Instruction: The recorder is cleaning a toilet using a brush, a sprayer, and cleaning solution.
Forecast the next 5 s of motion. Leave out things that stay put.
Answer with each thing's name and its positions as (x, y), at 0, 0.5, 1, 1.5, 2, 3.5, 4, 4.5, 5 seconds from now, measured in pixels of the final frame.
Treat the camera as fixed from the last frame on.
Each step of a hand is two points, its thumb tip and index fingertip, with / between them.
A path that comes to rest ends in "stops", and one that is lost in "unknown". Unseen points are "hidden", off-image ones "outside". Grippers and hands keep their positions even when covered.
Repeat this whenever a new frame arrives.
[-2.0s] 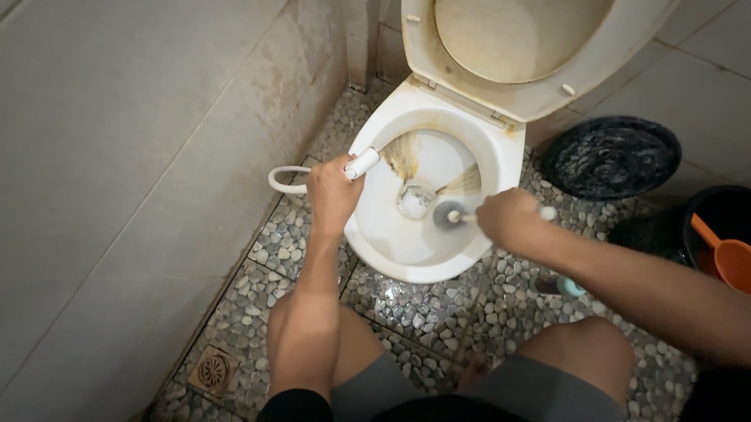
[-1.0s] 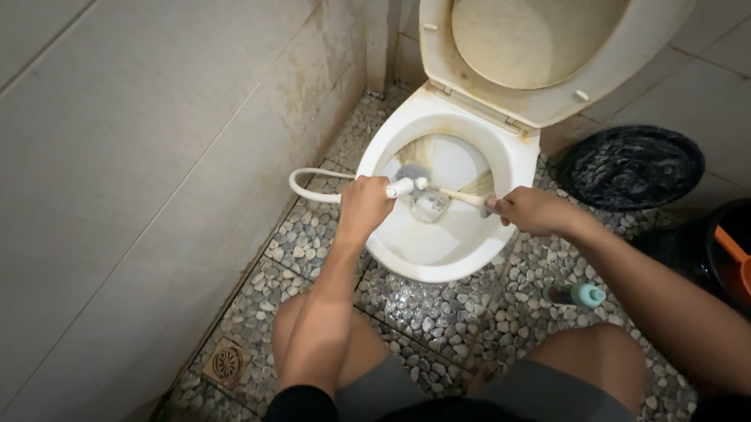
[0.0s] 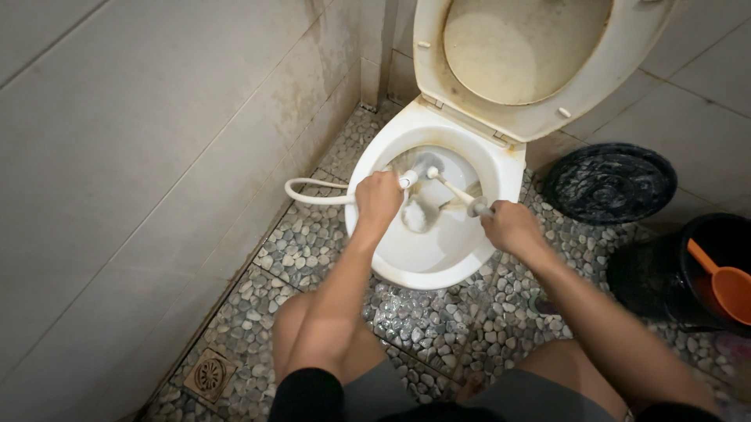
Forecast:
toilet brush with grey bristles: (461, 196) (464, 194) (440, 196) (430, 256) (419, 272) (394, 210) (403, 210) (447, 162) (518, 201)
white bidet sprayer: (405, 181) (411, 180) (361, 161) (332, 167) (334, 177) (259, 174) (273, 177) (275, 172) (297, 164)
left hand: (395, 182)/(393, 187) (404, 183)/(401, 187) (361, 163)/(360, 165) (339, 167)/(332, 174) (341, 178)/(334, 183) (268, 177)/(269, 184) (280, 177)/(280, 179) (288, 172)/(288, 177) (307, 164)/(301, 173)
right hand: (482, 216)/(490, 220) (488, 221)/(494, 212) (448, 213)/(446, 221) (450, 273)/(455, 283) (424, 282)/(425, 280) (433, 254)/(428, 232) (439, 246)/(434, 221) (456, 190)/(464, 187) (536, 233)/(541, 238)

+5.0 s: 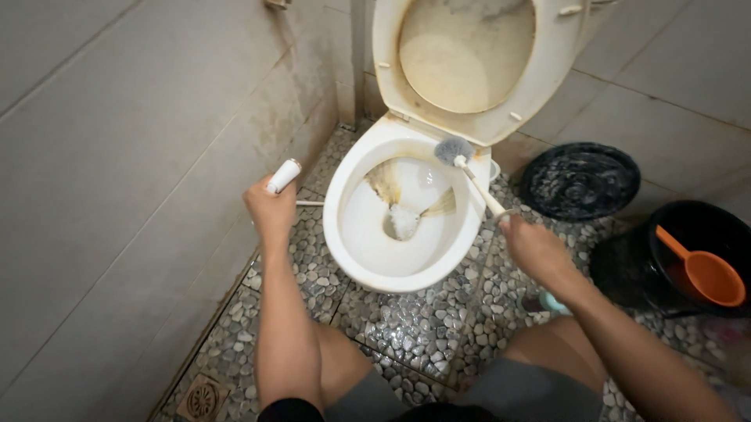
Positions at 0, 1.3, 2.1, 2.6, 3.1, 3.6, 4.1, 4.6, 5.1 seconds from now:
toilet brush with grey bristles: (487, 196) (462, 226) (456, 220) (462, 222) (490, 242) (519, 191) (514, 155) (496, 166) (496, 166)
white bidet sprayer: (282, 177) (345, 186) (397, 197) (413, 187) (396, 179) (341, 194) (317, 200) stops
teal cleaner bottle: (547, 302) (547, 302) (547, 302) (547, 302) (547, 302) (547, 302) (547, 302) (547, 302) (556, 332)
left hand: (291, 176)/(286, 185) (347, 187)/(343, 189) (388, 201)/(388, 204) (405, 191)/(403, 193) (393, 185)/(389, 183) (348, 193)/(341, 196) (327, 199)/(322, 209) (327, 206)/(321, 215) (323, 206)/(317, 218)
right hand: (506, 223)/(512, 228) (479, 228)/(484, 232) (474, 243)/(478, 234) (477, 237)/(482, 239) (512, 265)/(498, 274) (529, 209)/(534, 208) (533, 151)/(538, 152) (585, 172)/(588, 156) (542, 324)/(588, 342)

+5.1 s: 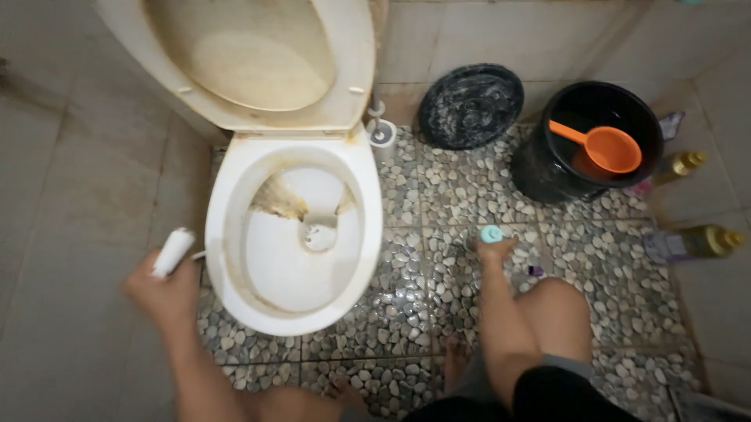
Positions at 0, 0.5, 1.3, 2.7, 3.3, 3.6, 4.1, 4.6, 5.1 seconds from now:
white bidet sprayer: (171, 253) (148, 231) (110, 247) (94, 270) (93, 272) (94, 273) (101, 266) stops
teal cleaner bottle: (489, 237) (443, 167) (284, 195) (270, 257) (279, 201) (272, 204) (264, 205) (250, 208) (222, 215)
left hand: (178, 251)/(178, 266) (149, 225)/(149, 239) (109, 244)/(115, 257) (99, 272)/(102, 279) (93, 275)/(99, 279) (93, 271)/(100, 278) (104, 269)/(105, 271) (96, 263)/(105, 271) (102, 262)/(108, 274)
right hand: (477, 235)/(517, 233) (444, 167)/(479, 140) (275, 179)/(296, 153) (305, 258)/(271, 248) (280, 190)/(293, 176) (276, 194)/(281, 166) (267, 191)/(277, 161) (310, 198)/(276, 186) (284, 191)/(253, 154)

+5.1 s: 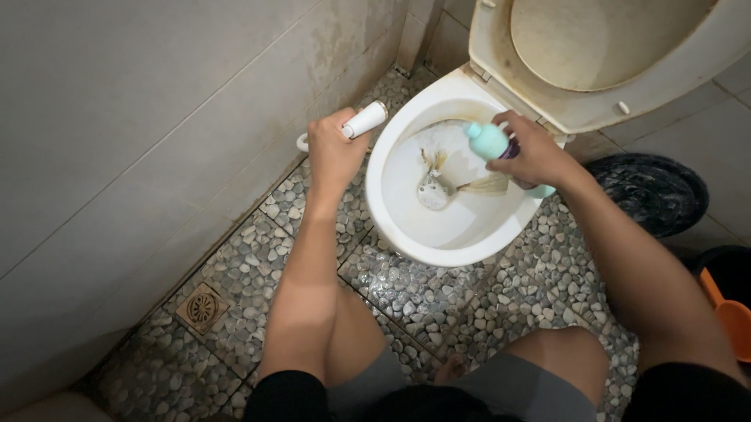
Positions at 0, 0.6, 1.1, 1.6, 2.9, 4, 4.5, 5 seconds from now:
white bidet sprayer: (363, 121) (365, 124) (374, 132) (381, 139) (454, 176) (379, 180) (390, 201) (380, 180)
teal cleaner bottle: (512, 157) (646, 217) (533, 238) (527, 241) stops
orange water dipper: (733, 321) (733, 321) (733, 321) (733, 321) (733, 321) (733, 321) (712, 311) outside
left hand: (364, 121)/(359, 132) (369, 127)/(363, 132) (381, 135)/(375, 145) (389, 140)/(383, 151) (444, 180)/(440, 180) (390, 184)/(377, 184) (400, 201)/(390, 204) (388, 183)/(385, 179)
right hand: (492, 170)/(494, 125) (628, 214)/(687, 210) (524, 240)/(549, 229) (524, 244)/(560, 231) (464, 152)/(451, 151) (740, 295)/(728, 299) (707, 285)/(698, 288) outside

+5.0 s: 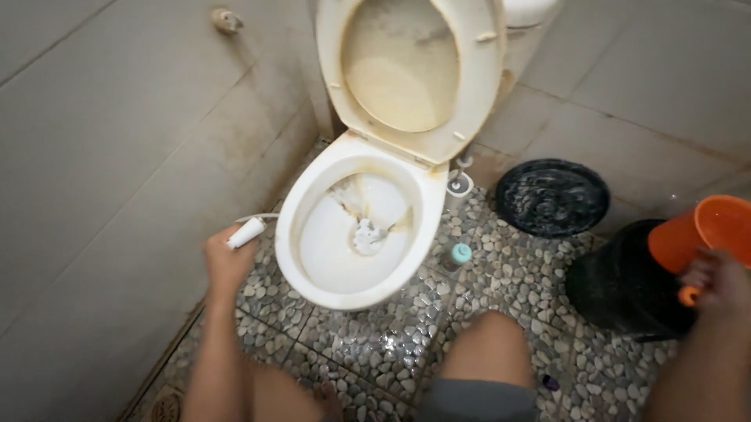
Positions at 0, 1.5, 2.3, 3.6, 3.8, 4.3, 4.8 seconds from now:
white bidet sprayer: (244, 233) (147, 190) (137, 200) outside outside outside outside
orange water dipper: (708, 238) (467, 171) (411, 83) (566, 126) (570, 109) (641, 107) (731, 145)
stained toilet seat ring: (401, 68) (401, 68) (401, 68) (401, 68) (401, 68) (401, 68) (393, 49)
cream toilet lid: (401, 63) (401, 63) (401, 63) (401, 63) (401, 63) (401, 63) (396, 45)
left hand: (252, 235)/(251, 232) (151, 193)/(143, 174) (128, 196)/(133, 184) outside outside outside outside
right hand: (701, 251)/(705, 256) (477, 172)/(478, 173) (411, 108)/(427, 125) (571, 107)/(557, 139) (581, 86)/(566, 119) (664, 76)/(631, 108) outside

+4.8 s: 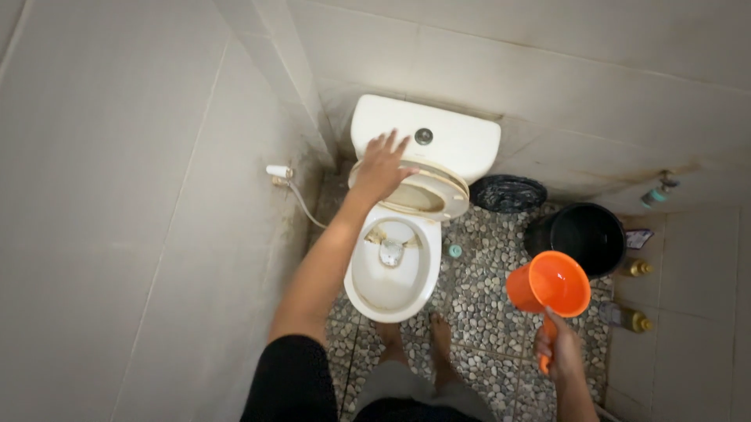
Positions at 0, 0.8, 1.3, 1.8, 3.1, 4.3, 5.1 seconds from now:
orange water dipper: (550, 287) (600, 316) (595, 324) (572, 326) (539, 340) (496, 310) (492, 281)
stained toilet seat ring: (411, 195) (408, 263) (414, 263) (411, 268) (422, 203) (405, 205) (405, 205)
cream toilet lid: (411, 186) (393, 246) (395, 242) (414, 188) (405, 180) stops
left hand: (411, 170)/(401, 137) (398, 311)/(393, 294) (398, 303)/(406, 287) (427, 191)/(433, 176) (430, 185)/(420, 169) (397, 266)/(393, 264) outside
right hand: (549, 308)/(542, 318) (606, 336)/(604, 348) (601, 345)/(599, 359) (576, 353)/(570, 361) (541, 368)/(542, 374) (506, 326)/(504, 324) (509, 299)/(504, 296)

